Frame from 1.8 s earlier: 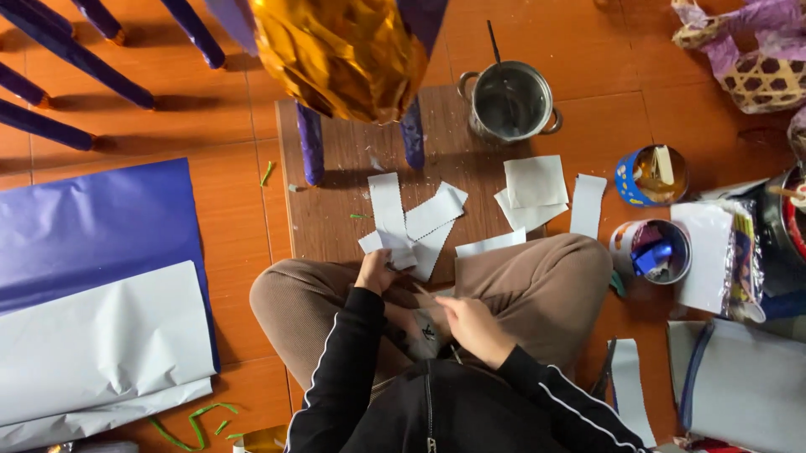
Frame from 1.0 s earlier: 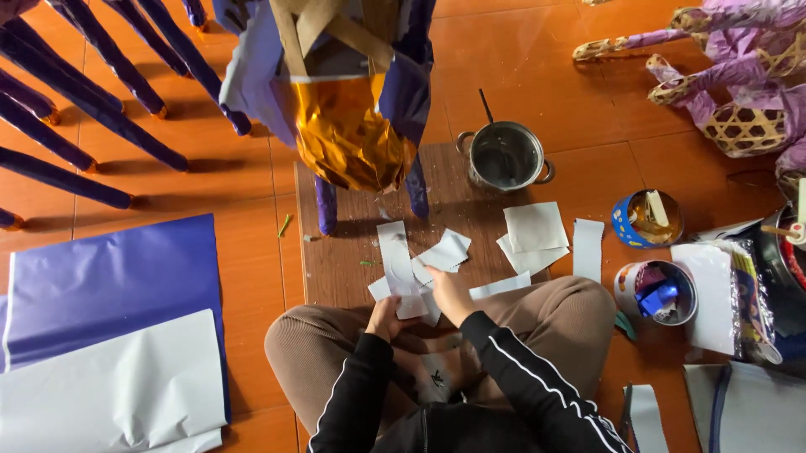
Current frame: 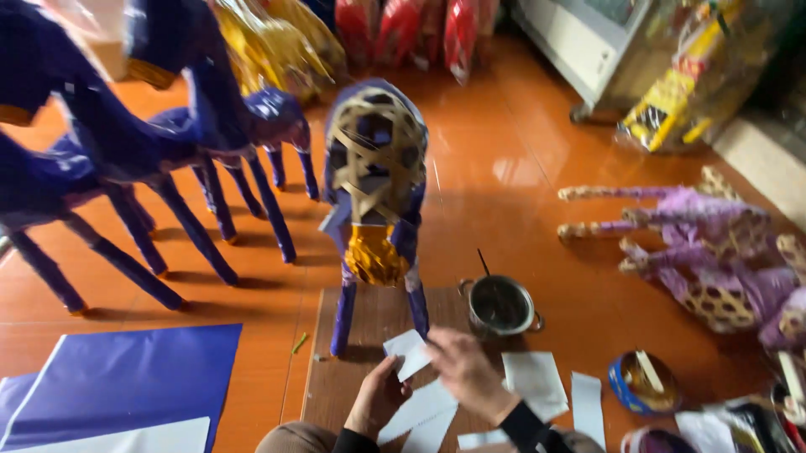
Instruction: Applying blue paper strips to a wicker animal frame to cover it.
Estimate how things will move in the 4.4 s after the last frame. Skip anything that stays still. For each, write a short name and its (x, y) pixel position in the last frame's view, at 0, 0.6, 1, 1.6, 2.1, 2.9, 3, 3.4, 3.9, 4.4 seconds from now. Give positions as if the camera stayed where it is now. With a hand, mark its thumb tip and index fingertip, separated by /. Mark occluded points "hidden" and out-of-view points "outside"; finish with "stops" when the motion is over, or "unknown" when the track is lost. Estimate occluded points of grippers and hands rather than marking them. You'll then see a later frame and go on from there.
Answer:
thin glue applicator stick: (457, 373) (484, 362) (521, 347) hidden hidden hidden hidden hidden hidden hidden
blue paper strip with white back: (408, 354) (404, 326) (352, 48) (377, 98) (377, 98) (379, 96) (377, 97) (380, 99) (382, 101) (383, 94)
left hand: (392, 360)/(404, 362) (332, 361)/(331, 347) (232, 62)/outside (298, 142)/(317, 128) (331, 161)/(350, 149) (346, 193)/(360, 172) (343, 189)/(346, 164) (348, 229)/(330, 205) (355, 229)/(368, 237) (341, 204)/(325, 200)
right hand: (448, 361)/(427, 345) (484, 310)/(479, 309) (477, 46)/(485, 2) (455, 126)/(449, 130) (439, 153)/(428, 150) (427, 168)/(411, 158) (432, 169)/(416, 156) (445, 186)/(432, 154) (432, 190)/(405, 181) (439, 182)/(427, 162)

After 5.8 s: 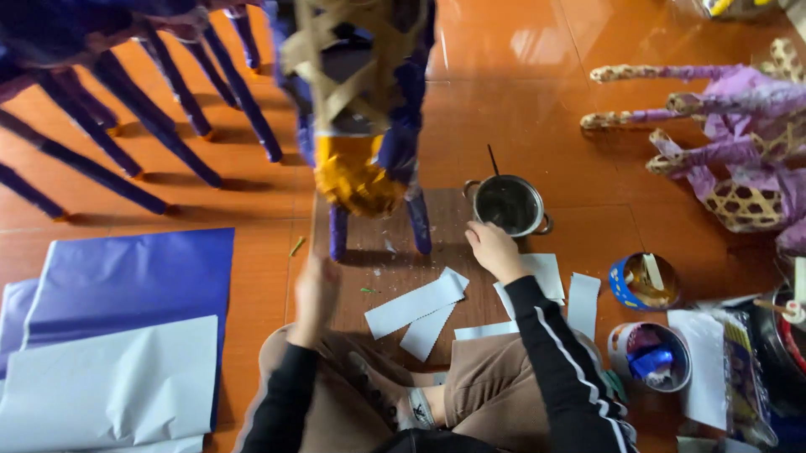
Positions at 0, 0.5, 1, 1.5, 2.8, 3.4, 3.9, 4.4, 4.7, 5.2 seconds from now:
thin glue applicator stick: hidden (507, 220) (498, 226) (489, 233) (420, 321) (415, 270) (416, 263) (505, 263) (529, 259) (529, 259)
blue paper strip with white back: (414, 305) (421, 305) (415, 297) (398, 299) (393, 279) (394, 277) (397, 283) (395, 278) (412, 280) (425, 276)
left hand: (319, 260)/(326, 260) (391, 320)/(380, 302) (389, 312)/(388, 310) (374, 315)/(377, 312) (397, 308)/(396, 311) (397, 303)/(392, 304) (397, 324)/(400, 309) (391, 300)/(392, 294) (399, 283)/(402, 280) (349, 299)/(347, 289)
right hand: (470, 226)/(472, 218) (510, 243)/(511, 228) unknown

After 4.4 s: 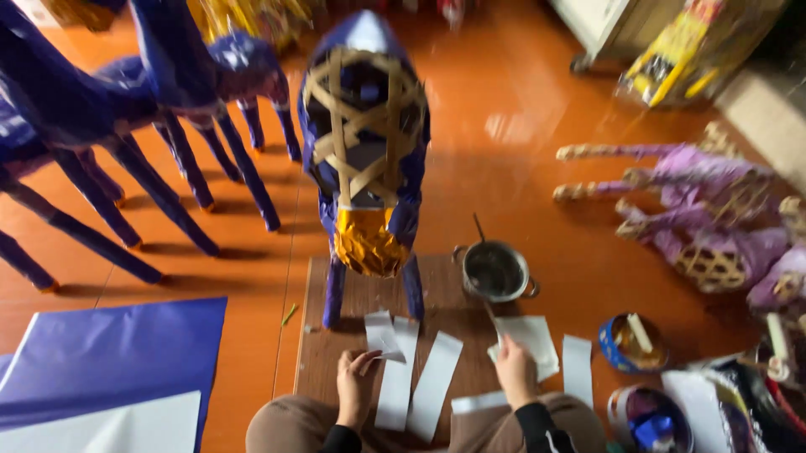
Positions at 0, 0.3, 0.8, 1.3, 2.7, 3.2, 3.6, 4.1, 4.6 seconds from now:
thin glue applicator stick: (492, 321) (513, 317) (513, 317) (513, 317) hidden hidden (504, 269) (486, 287) (482, 307)
blue paper strip with white back: (383, 337) (400, 338) (411, 331) (351, 40) (372, 73) hidden hidden hidden hidden
blue paper strip with white back: (397, 381) (397, 381) (397, 381) (397, 381) (397, 381) (397, 381) (409, 353) (407, 349) (393, 347)
left hand: (379, 361)/(380, 355) (387, 343)/(390, 340) (336, 359)/(334, 349) (160, 13)/outside (331, 171)/(346, 145) (326, 279)/(320, 290) (413, 389)/(377, 369) (403, 389)/(384, 380) (392, 374)/(388, 372)
right hand: (504, 348)/(504, 335) (445, 334)/(433, 314) (510, 302)/(497, 297) (529, 22)/outside (412, 146)/(421, 93) (462, 251)/(460, 246) (508, 302)/(511, 284) (489, 313)/(491, 308) (494, 317)/(482, 318)

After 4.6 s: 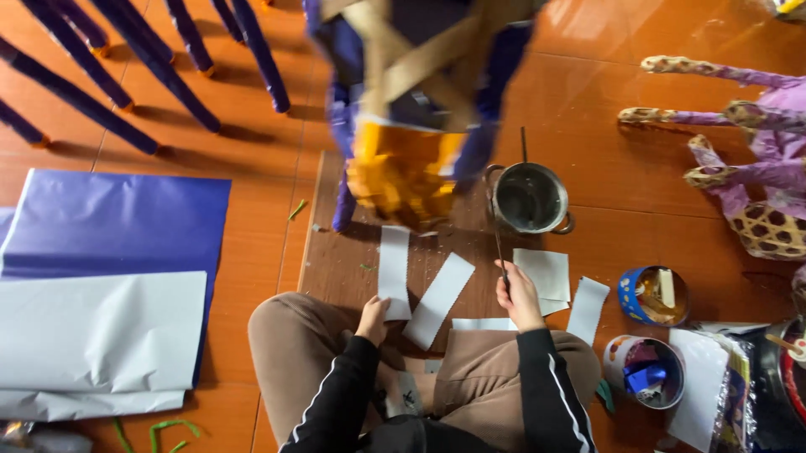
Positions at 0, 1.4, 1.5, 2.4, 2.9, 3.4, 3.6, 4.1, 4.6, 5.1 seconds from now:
thin glue applicator stick: (500, 252) (425, 319) (412, 289) (383, 257) (516, 222) (508, 226) stops
blue paper strip with white back: (394, 271) (380, 269) (381, 268) (382, 268) (400, 291) (385, 290) (384, 295) outside outside outside
left hand: (390, 294)/(386, 289) (377, 293)/(373, 295) (376, 291)/(373, 292) (378, 295)/(375, 296) (384, 287)/(398, 291) (380, 294)/(366, 258) (316, 290)/(309, 283) outside outside outside
right hand: (509, 263)/(496, 260) (444, 351)/(436, 333) (433, 322)/(426, 301) (399, 283)/(394, 264) (525, 265)/(532, 243) (418, 304)/(411, 305) (503, 308)/(499, 309) outside/(610, 8) outside/(518, 16) outside

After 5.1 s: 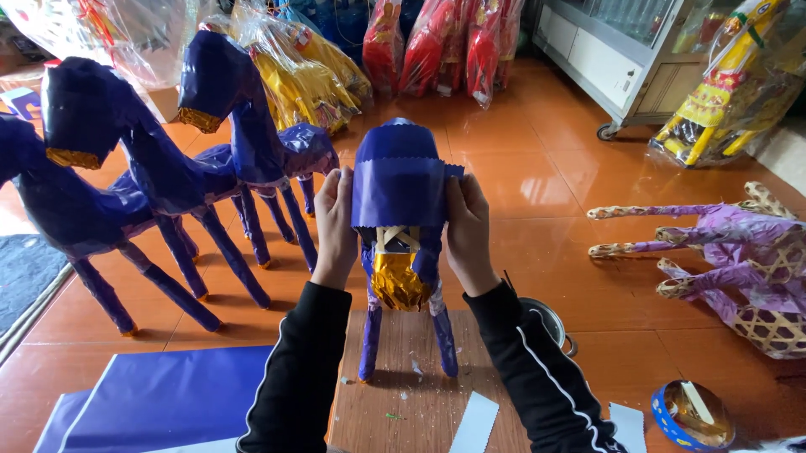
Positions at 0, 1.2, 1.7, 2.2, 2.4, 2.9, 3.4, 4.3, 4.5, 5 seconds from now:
thin glue applicator stick: (530, 350) (530, 350) (530, 350) (530, 350) (523, 329) (512, 354) (500, 388) outside outside (419, 377)
blue paper strip with white back: (474, 424) (474, 424) (463, 427) (466, 405) (467, 414) (425, 397) (412, 388) stops
left hand: (345, 167)/(358, 190) (340, 242)/(354, 224) (420, 432)/(421, 434) (441, 431)/(444, 432) (439, 434)/(441, 427) (417, 426)/(410, 432) (419, 412)/(413, 415) stops
right hand: (453, 180)/(442, 190) (487, 226)/(464, 196) outside/(453, 448) (465, 404)/(474, 399) (514, 341)/(518, 337) (516, 371)/(515, 367) (496, 390)/(487, 395) (484, 449)/(477, 446) outside (440, 387)/(427, 377)

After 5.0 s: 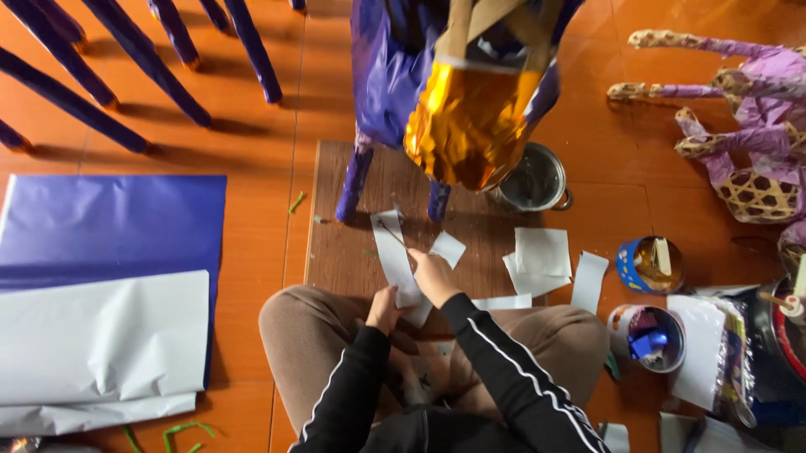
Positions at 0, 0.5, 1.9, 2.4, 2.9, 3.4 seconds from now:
thin glue applicator stick: (395, 237) (411, 231) hidden hidden hidden hidden
blue paper strip with white back: (394, 257) (396, 251) (445, 278) (431, 64) (414, 58) (413, 56)
left hand: (397, 280)/(395, 284) (397, 301)/(405, 280) (377, 343)/(384, 333) outside/(248, 70) outside/(330, 10) outside
right hand: (423, 265)/(409, 252) (435, 261)/(423, 244) (629, 345)/(614, 343) (752, 55)/(651, 134) (667, 44)/(581, 26) (637, 34)/(612, 36)

